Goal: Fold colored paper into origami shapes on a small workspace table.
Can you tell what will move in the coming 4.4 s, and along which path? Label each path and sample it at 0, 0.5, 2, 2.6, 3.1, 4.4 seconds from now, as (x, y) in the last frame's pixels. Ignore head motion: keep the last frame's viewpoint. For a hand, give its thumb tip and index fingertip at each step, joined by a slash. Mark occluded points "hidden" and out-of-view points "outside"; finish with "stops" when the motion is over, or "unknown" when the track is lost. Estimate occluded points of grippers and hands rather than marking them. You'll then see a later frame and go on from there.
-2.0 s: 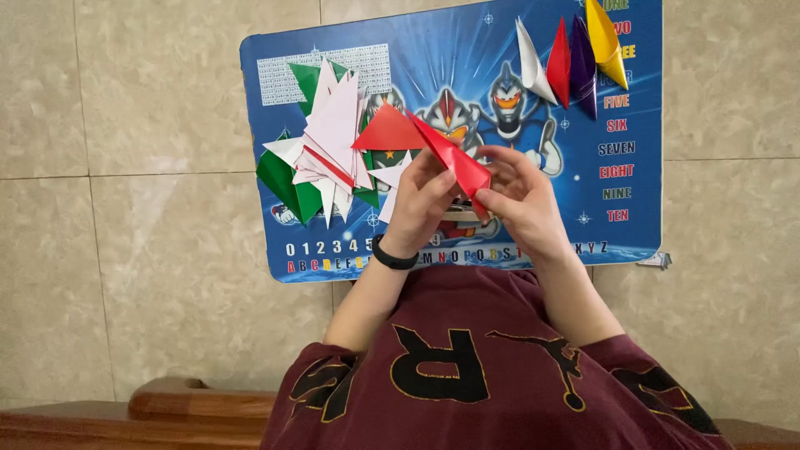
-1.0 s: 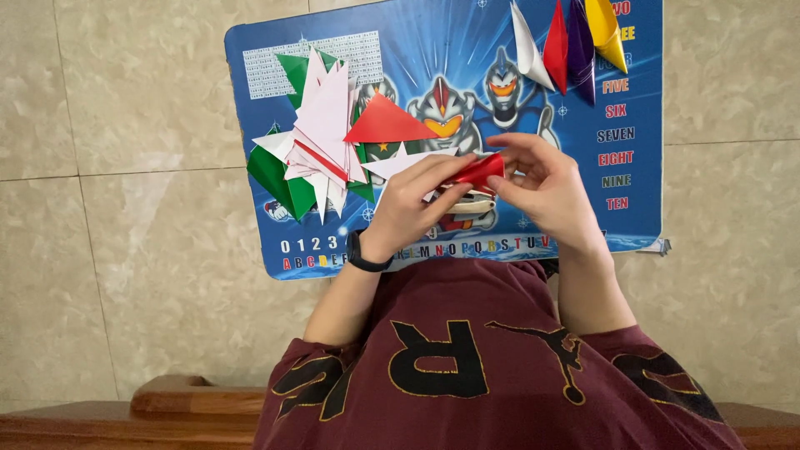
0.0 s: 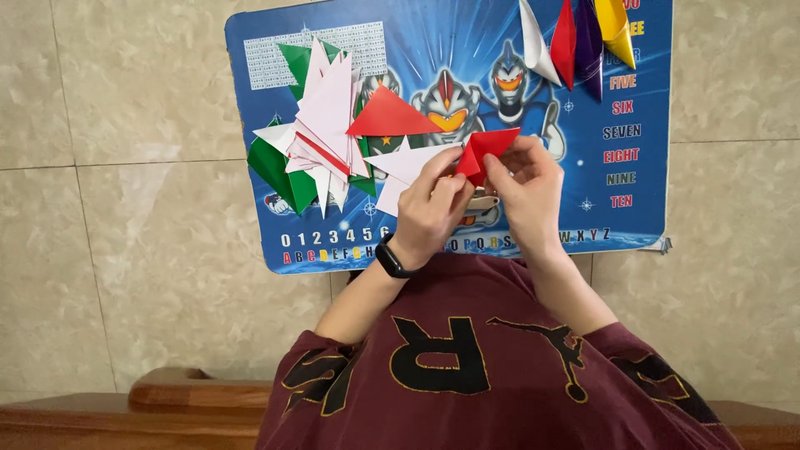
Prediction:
red paper cone with white edge: (482, 150) (481, 152) (484, 176) (481, 183) (486, 180) (479, 187)
left hand: (470, 178)/(459, 178) (470, 187)/(477, 158) (459, 163)/(463, 153) (457, 160)/(463, 152) (463, 163)/(470, 156) (455, 160)/(467, 160)
right hand: (488, 156)/(495, 148) (490, 158)/(493, 146) (508, 190)/(492, 170) (501, 191)/(491, 174) (499, 187)/(481, 170) (485, 198)/(469, 175)

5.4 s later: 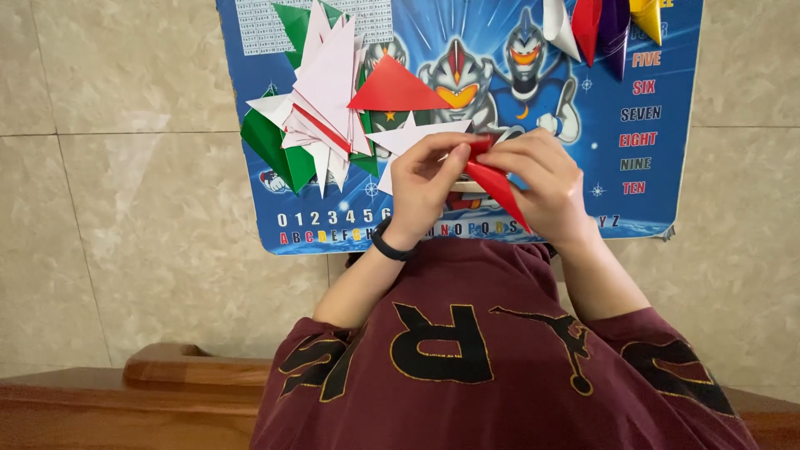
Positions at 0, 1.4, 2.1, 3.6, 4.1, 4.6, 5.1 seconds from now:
red paper cone with white edge: (490, 177) (490, 176) (490, 149) (493, 137) (446, 125) (438, 122) (480, 145)
cream stapler: (468, 186) (468, 186) (468, 186) (468, 186) (468, 186) (503, 159) (502, 171)
left hand: (462, 152)/(471, 140) (459, 149)/(477, 140) (468, 146)/(473, 126) (476, 148)/(477, 137) (424, 127)/(425, 119) (421, 132)/(419, 123) (457, 155)/(457, 147)
right hand: (477, 173)/(487, 156) (495, 157)/(494, 157) (528, 147)/(517, 141) (503, 141)/(491, 138) (471, 218)/(471, 169) (491, 179)/(505, 136) (488, 192)/(491, 147)

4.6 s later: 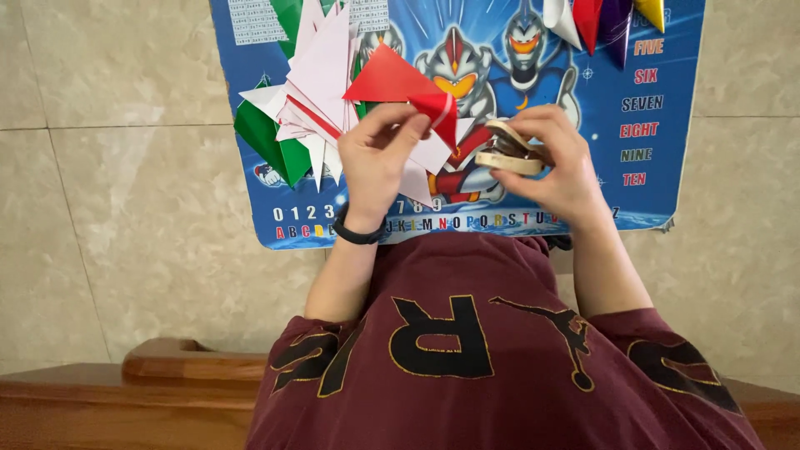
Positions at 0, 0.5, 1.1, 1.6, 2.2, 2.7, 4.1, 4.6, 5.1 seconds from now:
red paper cone with white edge: (439, 112) (483, 136) (481, 152) (452, 129) (446, 118) (496, 120) (435, 142) (432, 152) (428, 168)
cream stapler: (509, 151) (508, 163) (510, 171) (479, 162) hidden hidden (537, 218) stops
left hand: (422, 123)/(420, 114) (459, 147)/(459, 139) (477, 187)/(477, 145) (440, 134)/(443, 119) (423, 126)/(430, 102) (455, 142)/(474, 115) (424, 113)/(435, 115) (386, 106)/(399, 90) (401, 145)/(427, 122)
right hand: (493, 172)/(508, 128) (490, 185)/(494, 139) (489, 187)/(500, 151) (463, 170)/(474, 132) (450, 172)/(446, 128) (464, 151)/(460, 140) (446, 185)/(455, 169) (444, 191)/(455, 176) (450, 197)/(454, 179)

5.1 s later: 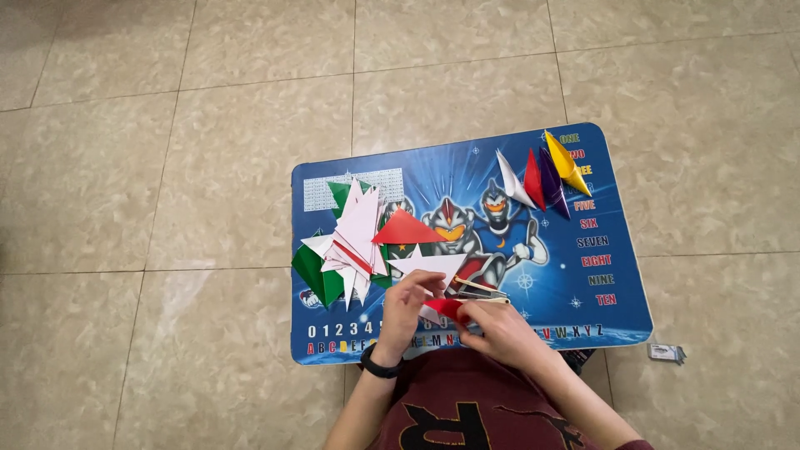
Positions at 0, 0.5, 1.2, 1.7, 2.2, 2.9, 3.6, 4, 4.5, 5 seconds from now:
red paper cone with white edge: (444, 307) (445, 298) (575, 199) (478, 224) (462, 236) (467, 240) (472, 245) (470, 258) hidden hidden
red paper cone: (534, 180) (534, 180) (534, 180) (534, 180) (534, 180) (527, 211) (504, 240) (491, 247) (483, 259) (486, 251)
left hand: (424, 286)/(442, 277) (409, 278)/(432, 274) (402, 288)/(425, 289) (488, 264)/(481, 241) (472, 259)/(467, 254) (478, 264)/(472, 259) (481, 269)/(482, 265) (487, 282)/(487, 288) (491, 290)/(495, 289) (486, 279)/(491, 272)
right hand: (462, 333)/(464, 318) (465, 323)/(461, 292) (582, 221)/(598, 204) (502, 244)/(507, 227) (530, 221)/(538, 207) (527, 240)/(533, 231) (515, 271)/(523, 257) (507, 274)/(516, 261) (503, 280)/(508, 268) (504, 278)/(508, 266)

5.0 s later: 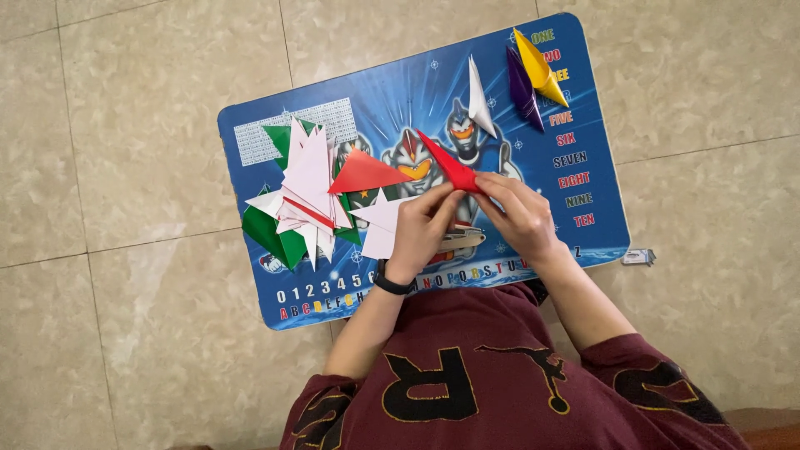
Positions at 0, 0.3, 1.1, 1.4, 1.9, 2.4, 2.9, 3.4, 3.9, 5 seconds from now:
red paper cone: (454, 167) (512, 108) (498, 105) stops
red and white paper triangle: (364, 174) (364, 174) (363, 158) (388, 172) (421, 177) (469, 155) (464, 162) (461, 164) (460, 168) (409, 212)
red and white paper triangle: (380, 214) (380, 214) (380, 214) (380, 214) (380, 214) (396, 213) (395, 213) (389, 198) (372, 201) (397, 164)
left hand: (458, 197)/(463, 186) (410, 196)/(412, 180) (376, 180)/(372, 175) (396, 191)/(396, 187) (411, 205)/(403, 190) (414, 230)/(403, 194) (414, 229)/(400, 196) (390, 219)/(401, 193) (376, 208)/(369, 191) (401, 183)/(401, 173)
right hand: (478, 192)/(481, 178) (520, 132)/(532, 124) (464, 174)/(466, 167) (433, 194)/(431, 166) (453, 190)/(454, 192) (498, 165)/(500, 171) (495, 174)/(495, 176) (481, 176)/(484, 180) (480, 180)/(482, 185) (468, 222)/(447, 206)

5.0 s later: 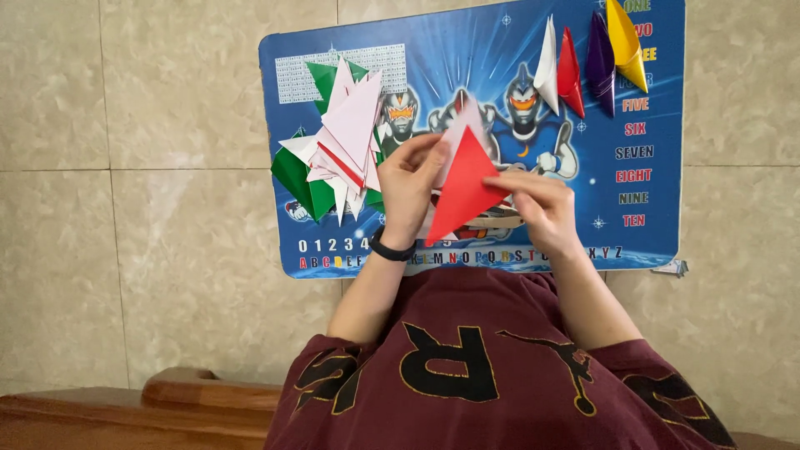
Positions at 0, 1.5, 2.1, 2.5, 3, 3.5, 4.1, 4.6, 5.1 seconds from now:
red and white paper triangle: (466, 188) (490, 180) (489, 180) (490, 180) (486, 184) (496, 157) (513, 143) (499, 135) (490, 159)
left hand: (442, 147)/(442, 136) (476, 176)/(481, 164) (475, 176)/(480, 165) (476, 177)/(481, 166) (475, 173)/(478, 166) (468, 174)/(470, 154) (474, 178)/(479, 163) (467, 150)/(477, 151) (477, 156)/(487, 152)
right hand: (512, 201)/(492, 180) (512, 167)/(509, 164) (513, 166)/(509, 164) (514, 166)/(510, 165) (507, 171)/(509, 164) (521, 159)/(522, 154) (533, 156)/(533, 154) (517, 162)/(523, 160) (501, 174)/(507, 159)

